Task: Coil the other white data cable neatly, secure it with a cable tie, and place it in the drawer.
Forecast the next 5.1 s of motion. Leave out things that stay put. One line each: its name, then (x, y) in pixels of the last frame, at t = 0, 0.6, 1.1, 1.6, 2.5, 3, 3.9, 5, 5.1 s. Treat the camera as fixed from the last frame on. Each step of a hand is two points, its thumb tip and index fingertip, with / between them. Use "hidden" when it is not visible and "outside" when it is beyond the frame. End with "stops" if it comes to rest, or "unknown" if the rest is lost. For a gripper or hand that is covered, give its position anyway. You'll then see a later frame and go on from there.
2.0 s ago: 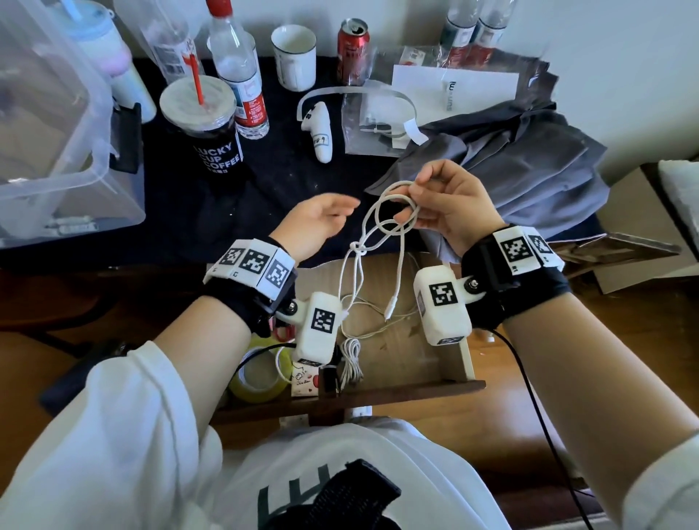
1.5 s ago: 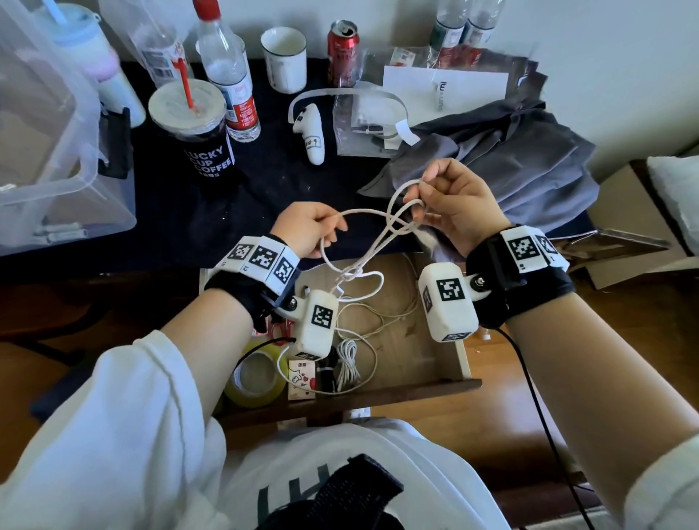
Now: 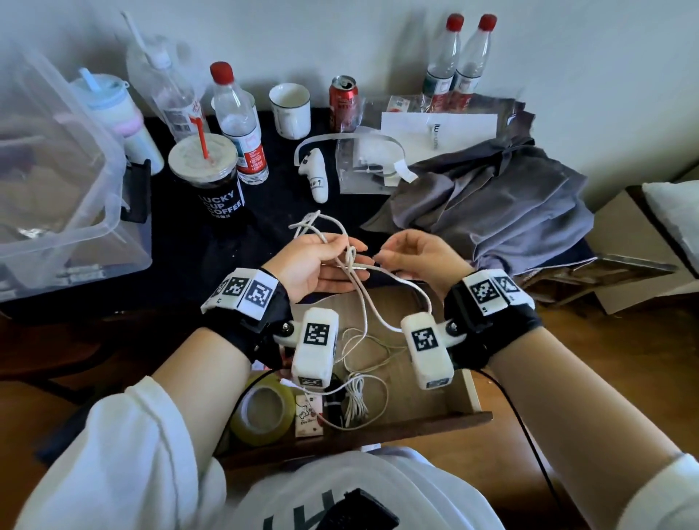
long white data cable: (351, 262) (328, 260) (336, 270) (329, 269) (333, 248) (329, 232) (328, 234) (321, 239) (322, 240)
left hand: (346, 238)/(364, 249) (324, 237)/(333, 242) (342, 245)/(351, 253) (326, 246)/(332, 257) (350, 243)/(343, 229) (342, 228)/(342, 214) (342, 229)/(337, 218) (359, 238)/(354, 232) (359, 237)/(355, 232)
right hand: (378, 256)/(384, 250) (427, 234)/(424, 250) (366, 263)/(364, 242) (395, 232)/(397, 258) (355, 277)/(357, 279) (367, 258)/(368, 267) (364, 248)/(358, 261) (360, 232)/(362, 243) (358, 230)/(358, 242)

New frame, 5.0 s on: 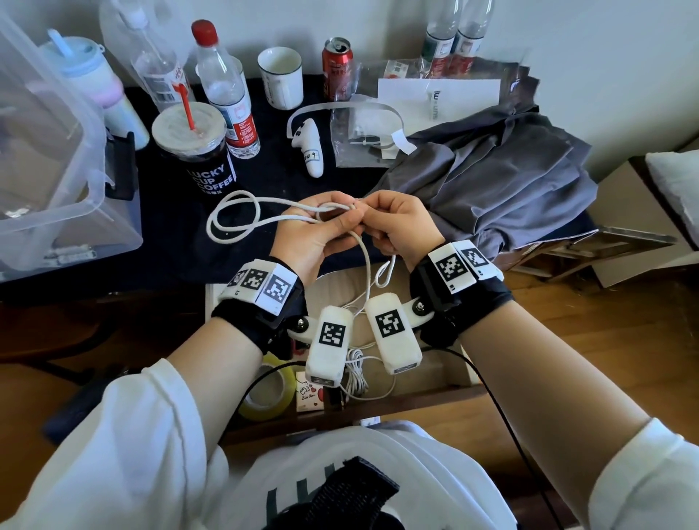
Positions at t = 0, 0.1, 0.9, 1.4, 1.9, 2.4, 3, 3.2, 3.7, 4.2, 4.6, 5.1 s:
long white data cable: (317, 213) (318, 214) (317, 218) (320, 218) (319, 219) (319, 214) (302, 206) (308, 214) (322, 242) (322, 247) (329, 246) (328, 249)
left hand: (356, 211)/(351, 204) (356, 211)/(353, 205) (350, 219)/(345, 213) (352, 216)/(349, 210) (356, 219)/(353, 213) (360, 211)/(359, 211) (334, 202)/(333, 201) (342, 217)/(341, 217) (357, 255)/(357, 255) (356, 261)/(358, 261) (364, 267)/(370, 255) (325, 304)/(346, 293)
right hand: (358, 205)/(360, 217) (355, 204)/(355, 215) (365, 230)/(374, 240) (360, 232)/(362, 240) (359, 229)/(361, 237) (358, 224)/(361, 232) (367, 237)/(365, 246) (375, 223)/(362, 233) (398, 179)/(385, 190) (390, 206)/(376, 228) (413, 214)/(410, 226) (450, 179)/(444, 193)

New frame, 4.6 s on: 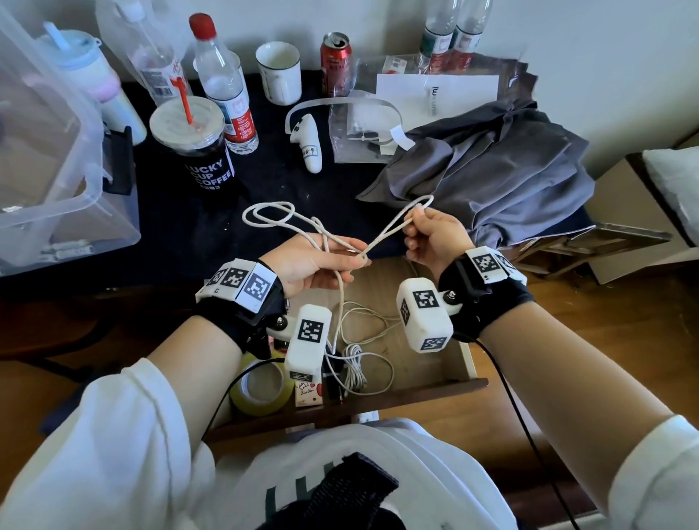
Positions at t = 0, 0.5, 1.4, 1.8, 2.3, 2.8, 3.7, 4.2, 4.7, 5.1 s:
long white data cable: (328, 240) (327, 243) (383, 188) (383, 193) (379, 237) (364, 230) (344, 264) (358, 269) (341, 265) (340, 276)
left hand: (362, 261)/(368, 249) (323, 298)/(344, 287) (336, 230)/(354, 227) (332, 213)/(333, 196) (350, 207)/(352, 211) (332, 223)/(321, 228) (325, 203)/(337, 213) (338, 225)/(359, 218) (311, 229)/(327, 234) (327, 226)/(330, 239)
right hand: (412, 208)/(408, 221) (448, 174)/(442, 187) (396, 205)/(398, 210) (412, 197)/(408, 218) (367, 214)/(368, 225) (412, 197)/(414, 205) (415, 264)/(401, 268) (357, 254)/(352, 264) (376, 251)/(372, 254) (380, 243)/(378, 254)

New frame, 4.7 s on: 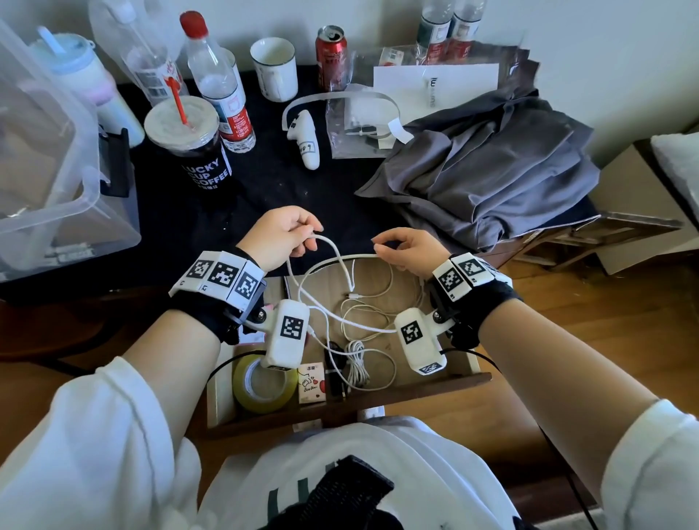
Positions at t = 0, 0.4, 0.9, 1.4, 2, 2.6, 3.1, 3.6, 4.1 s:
long white data cable: (339, 262) (338, 273) (352, 282) (358, 279) (356, 295) (337, 264) (342, 255) (351, 240) (358, 269)
left hand: (307, 226)/(324, 232) (323, 223)/(327, 236) (336, 241)/(334, 245) (314, 250)/(331, 249) (231, 258)/(242, 267) (296, 204)/(307, 221) (283, 225)/(292, 221) (350, 263)/(357, 248) (334, 269)/(341, 280)
right hand: (374, 247)/(371, 250) (378, 239)/(376, 250) (372, 236)/(374, 248) (378, 247)/(380, 248) (464, 248)/(456, 254) (350, 251)/(340, 247) (386, 186)/(375, 188) (411, 172)/(405, 177) (394, 279)/(406, 286)

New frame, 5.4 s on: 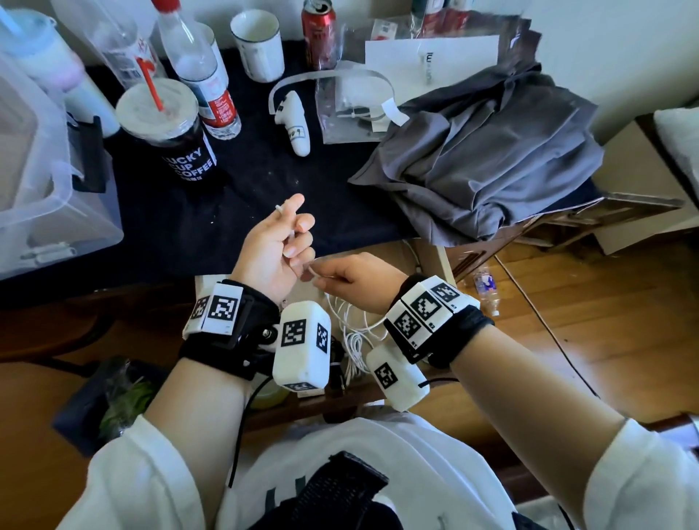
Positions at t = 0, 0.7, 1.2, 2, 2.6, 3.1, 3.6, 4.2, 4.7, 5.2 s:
long white data cable: (344, 311) (348, 295) (353, 300) (351, 287) (370, 307) (324, 243) (325, 272) (323, 235) (311, 235) (331, 251)
left hand: (284, 201)/(303, 198) (327, 238)/(351, 268) (291, 179)/(318, 172) (342, 250)/(371, 267) (328, 204)/(380, 210) (311, 190)/(312, 177) (335, 232)/(353, 272) (312, 192)/(342, 198) (307, 196)/(321, 188) (322, 203)/(374, 264)
right hand: (314, 282)/(305, 292) (336, 227)/(342, 230) (332, 250)/(322, 248) (323, 257)/(338, 245) (346, 213)/(354, 225) (328, 266)/(354, 280) (325, 257)/(325, 257) (337, 236)/(334, 249) (320, 270)/(335, 279) (332, 237)/(338, 234)

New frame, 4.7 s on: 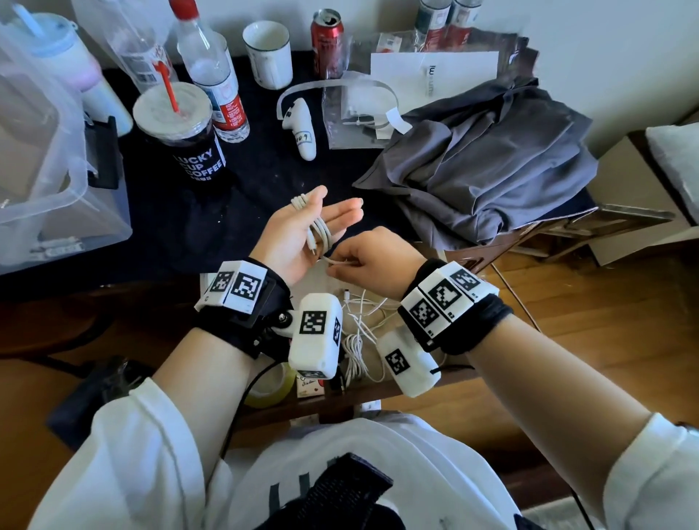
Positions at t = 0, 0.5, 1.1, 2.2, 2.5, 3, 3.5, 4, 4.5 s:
long white data cable: (319, 233) (339, 248) (322, 232) (330, 231) (325, 237) (323, 243) (333, 229) (325, 227) (338, 249)
left hand: (316, 195)/(329, 188) (330, 202)/(380, 261) (305, 178)/(333, 178) (319, 188)/(362, 212) (306, 173)/(346, 173) (340, 212)/(356, 224) (328, 192)/(380, 225) (332, 188)/(345, 192) (331, 203)/(374, 263)
right hand: (327, 266)/(341, 276) (340, 235)/(345, 232) (328, 257)/(332, 269) (357, 216)/(346, 227) (328, 257)/(323, 263) (329, 263)/(338, 271) (356, 214)/(351, 226) (328, 257)/(338, 275) (340, 225)/(349, 225)

